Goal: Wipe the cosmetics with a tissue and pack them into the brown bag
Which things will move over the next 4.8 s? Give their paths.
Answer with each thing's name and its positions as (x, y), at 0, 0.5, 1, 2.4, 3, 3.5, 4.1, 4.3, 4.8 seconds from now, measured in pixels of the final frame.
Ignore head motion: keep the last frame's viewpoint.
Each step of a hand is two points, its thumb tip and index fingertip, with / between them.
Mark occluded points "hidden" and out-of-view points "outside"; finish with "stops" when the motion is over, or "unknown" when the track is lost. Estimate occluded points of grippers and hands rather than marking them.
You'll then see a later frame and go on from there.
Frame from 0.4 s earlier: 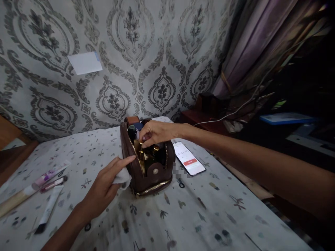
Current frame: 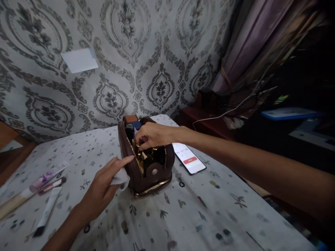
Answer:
right hand: (141, 148)/(142, 149) (143, 149)/(139, 147) (141, 144)/(141, 145) (141, 147)/(142, 147) (139, 148)/(138, 149) (141, 149)/(139, 149) (141, 150)/(135, 146) (142, 150)/(135, 146) (145, 145)/(137, 142)

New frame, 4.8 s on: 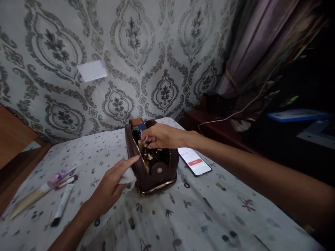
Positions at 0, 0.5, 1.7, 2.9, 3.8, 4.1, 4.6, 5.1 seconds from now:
white tissue: (128, 177) (103, 194) hidden (57, 246) outside (74, 236) (83, 234) (133, 158)
cream tube with white cap: (29, 200) (29, 200) hidden (85, 228) (91, 231) (97, 213) (122, 194) (181, 132)
left hand: (125, 176)/(138, 158) (101, 202)/(111, 185) (34, 191)/(41, 180) (75, 230)/(72, 203) (80, 212)/(90, 216) (77, 203)/(87, 201) (93, 209)/(98, 192) (122, 157)/(143, 145)
right hand: (150, 146)/(143, 143) (127, 187)/(119, 188) (87, 248)/outside outside/(74, 246) outside/(85, 234) (96, 245)/(93, 209) (124, 208)/(128, 191) (188, 136)/(195, 133)

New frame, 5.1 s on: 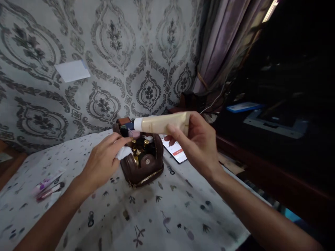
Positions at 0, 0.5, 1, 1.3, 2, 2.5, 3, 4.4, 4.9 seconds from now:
white tissue: (124, 152) (124, 129) (125, 137) (125, 138) (129, 146) (130, 146) (131, 147) (133, 143) (131, 138)
cream tube with white cap: (162, 124) (147, 122) (146, 123) (144, 130) (140, 133) (140, 134) (138, 138) (145, 121) (150, 128)
left hand: (113, 153)/(131, 140) (126, 144)/(136, 142) (122, 147)/(134, 144) (121, 147)/(134, 145) (122, 147)/(133, 145) (122, 143)/(130, 145) (125, 143)/(131, 146) (128, 140)/(135, 137) (129, 138)/(135, 135)
right hand: (166, 125)/(172, 123) (150, 120)/(153, 120) (149, 119)/(150, 121) (145, 126)/(147, 127) (142, 129)/(142, 129) (141, 130)/(142, 130) (136, 138)/(139, 137) (152, 109)/(150, 116) (158, 112)/(159, 121)

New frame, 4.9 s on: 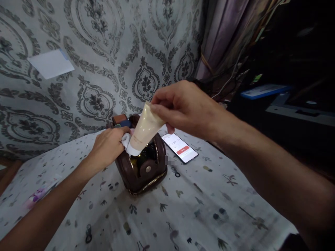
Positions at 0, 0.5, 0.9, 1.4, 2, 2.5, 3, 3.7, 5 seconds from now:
white tissue: (126, 141) (126, 139) (124, 139) (122, 140) (92, 143) (89, 163) (89, 171) (97, 177) (84, 219)
cream tube with white cap: (145, 130) (135, 147) (134, 148) (134, 149) (133, 148) (133, 148) (124, 146) (119, 139) (121, 140)
left hand: (123, 141)/(131, 136) (122, 139)/(131, 136) (122, 139)/(131, 140) (120, 139)/(133, 132) (106, 132)/(109, 130) (102, 150)/(105, 149) (103, 158)/(106, 157) (109, 165)/(111, 166) (91, 214)/(98, 202)
right hand: (153, 108)/(156, 120) (140, 136)/(141, 144) (136, 139)/(140, 149) (133, 141)/(133, 144) (138, 139)/(131, 140) (139, 138)/(136, 143) (129, 139)/(126, 145) (124, 136)/(121, 140) (122, 140)/(119, 138)

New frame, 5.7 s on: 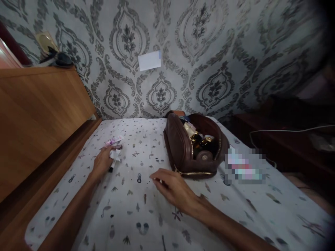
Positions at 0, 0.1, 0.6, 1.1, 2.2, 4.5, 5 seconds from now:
white tissue: (115, 155) (116, 153) (115, 149) (150, 174) (163, 187) hidden hidden
slim pink cosmetic stick with dark tip: (116, 147) (117, 146) (114, 142) (150, 163) (159, 167) (197, 114) (194, 115)
left hand: (111, 156)/(115, 148) (112, 155)/(116, 147) (116, 151)/(116, 147) (147, 175)/(148, 158) (166, 168)/(169, 166) unknown
right hand: (156, 179)/(148, 180) (150, 184)/(143, 185) (147, 180)/(144, 175) (150, 181)/(150, 171) (163, 175)/(161, 167) (207, 121)/(200, 119) (202, 121)/(202, 123)

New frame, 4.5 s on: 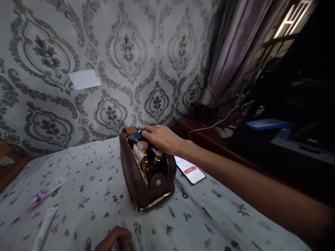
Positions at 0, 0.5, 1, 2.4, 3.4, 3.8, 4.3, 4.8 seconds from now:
white tissue: hidden hidden hidden hidden outside (85, 236) outside outside
pink and white floral tube: (45, 193) (45, 193) (45, 193) hidden outside outside (114, 230) (112, 231)
right hand: (150, 138)/(145, 137) (148, 138)/(149, 139) (152, 142)/(151, 143) outside outside outside outside/(99, 242) outside/(104, 232)

